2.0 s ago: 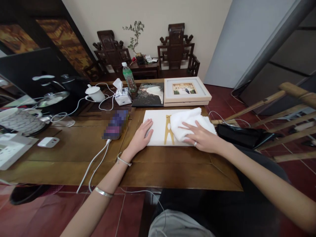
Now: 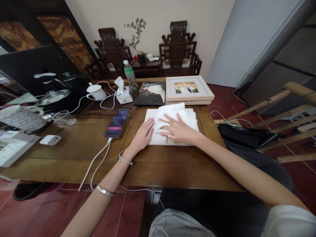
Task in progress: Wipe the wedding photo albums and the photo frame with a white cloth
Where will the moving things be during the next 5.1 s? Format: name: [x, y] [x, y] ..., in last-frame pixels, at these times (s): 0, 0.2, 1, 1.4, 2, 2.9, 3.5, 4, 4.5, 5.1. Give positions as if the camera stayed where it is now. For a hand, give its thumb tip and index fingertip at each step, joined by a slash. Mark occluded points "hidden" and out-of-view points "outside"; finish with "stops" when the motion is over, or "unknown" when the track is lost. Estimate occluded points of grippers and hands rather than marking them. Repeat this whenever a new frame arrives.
white cloth: [176, 119] [174, 114] [175, 118] [163, 126] [171, 116] [197, 122] [192, 112] [197, 129] [185, 120] [177, 136]
left hand: [154, 129]/[156, 120] [154, 128]/[157, 120] [153, 128]/[157, 121] [139, 121]/[145, 111] [155, 129]/[159, 122] [155, 130]/[156, 122] stops
right hand: [162, 134]/[159, 130] [162, 126]/[158, 122] [164, 131]/[160, 130] [156, 144]/[150, 146] [162, 122]/[160, 125] [190, 128]/[186, 132] [186, 117]/[182, 119] [194, 140]/[190, 145] [174, 122]/[172, 127] [167, 157]/[164, 157]

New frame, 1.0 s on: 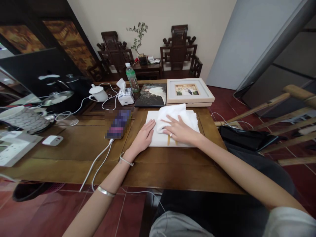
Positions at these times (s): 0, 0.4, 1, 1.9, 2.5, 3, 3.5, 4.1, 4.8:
white cloth: [176, 120] [163, 127] [172, 118] [197, 124] [193, 114] [198, 131] [185, 122] [178, 138] [176, 118]
left hand: [154, 130]/[158, 122] [141, 122]/[146, 113] [156, 130]/[160, 124] [155, 131]/[157, 124] stops
right hand: [165, 132]/[161, 131] [157, 145]/[151, 147] [163, 124]/[161, 127] [191, 130]/[187, 133] [187, 118]/[183, 121] [194, 142]/[191, 146] [175, 123]/[173, 128] [168, 159]/[165, 158] [165, 135]/[162, 129]

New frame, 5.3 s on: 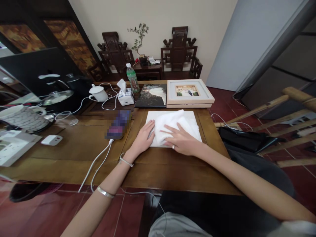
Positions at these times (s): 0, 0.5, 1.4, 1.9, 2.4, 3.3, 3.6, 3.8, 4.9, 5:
white cloth: [175, 129] [175, 126] [162, 129] [174, 120] [163, 112] [195, 126] [192, 112] [195, 118] [216, 124] [227, 124]
left hand: [155, 132]/[157, 123] [154, 130]/[158, 123] [138, 121]/[145, 113] [156, 129]/[158, 123] stops
right hand: [167, 144]/[162, 143] [168, 141]/[161, 141] [156, 147]/[153, 150] [167, 131]/[165, 134] [151, 112]/[153, 117] [191, 134]/[189, 139] [185, 114]/[185, 120] [187, 122]/[188, 128] [215, 117]/[218, 123] [228, 112]/[229, 117]

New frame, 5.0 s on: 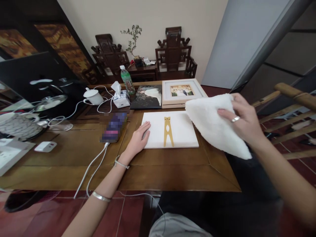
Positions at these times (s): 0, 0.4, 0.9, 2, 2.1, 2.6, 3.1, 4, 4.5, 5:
white cloth: [219, 122] [234, 119] [198, 121] [194, 133] [190, 123] [194, 133] [183, 119] [173, 115] [175, 138] [172, 120]
right hand: [220, 110]/[221, 115] [236, 107]/[239, 104] [201, 132]/[190, 134] [202, 149]/[183, 150] [197, 137]/[179, 136] [199, 149]/[181, 150] [180, 131]/[166, 124] [170, 127]/[158, 124] [170, 157]/[160, 155] [168, 135]/[157, 132]

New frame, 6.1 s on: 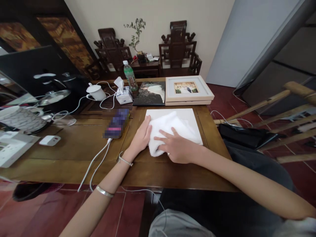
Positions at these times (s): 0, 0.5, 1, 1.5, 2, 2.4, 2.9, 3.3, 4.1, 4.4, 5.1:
white cloth: [170, 132] [178, 120] [185, 109] [198, 133] [192, 112] [200, 139] [181, 113] [180, 136] [177, 136] [175, 118] [175, 130]
left hand: [151, 126]/[151, 116] [153, 127]/[157, 121] stops

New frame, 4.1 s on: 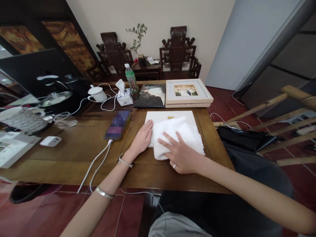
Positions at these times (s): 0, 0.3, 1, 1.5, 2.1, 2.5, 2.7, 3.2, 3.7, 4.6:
white cloth: [177, 138] [175, 120] [175, 132] [161, 124] [170, 116] [162, 111] [179, 111] [197, 135] [192, 115] [192, 116]
left hand: [152, 129]/[156, 123] [151, 130]/[155, 122] [151, 130]/[155, 122] [137, 122]/[144, 115] [153, 129]/[156, 123] stops
right hand: [170, 160]/[163, 154] [168, 136]/[159, 132] [168, 151]/[160, 147] [156, 142]/[150, 140] [163, 123]/[156, 122] [156, 112]/[151, 117] [176, 107]/[169, 110] [202, 149]/[188, 148] [190, 129]/[179, 126] [190, 133]/[180, 128]

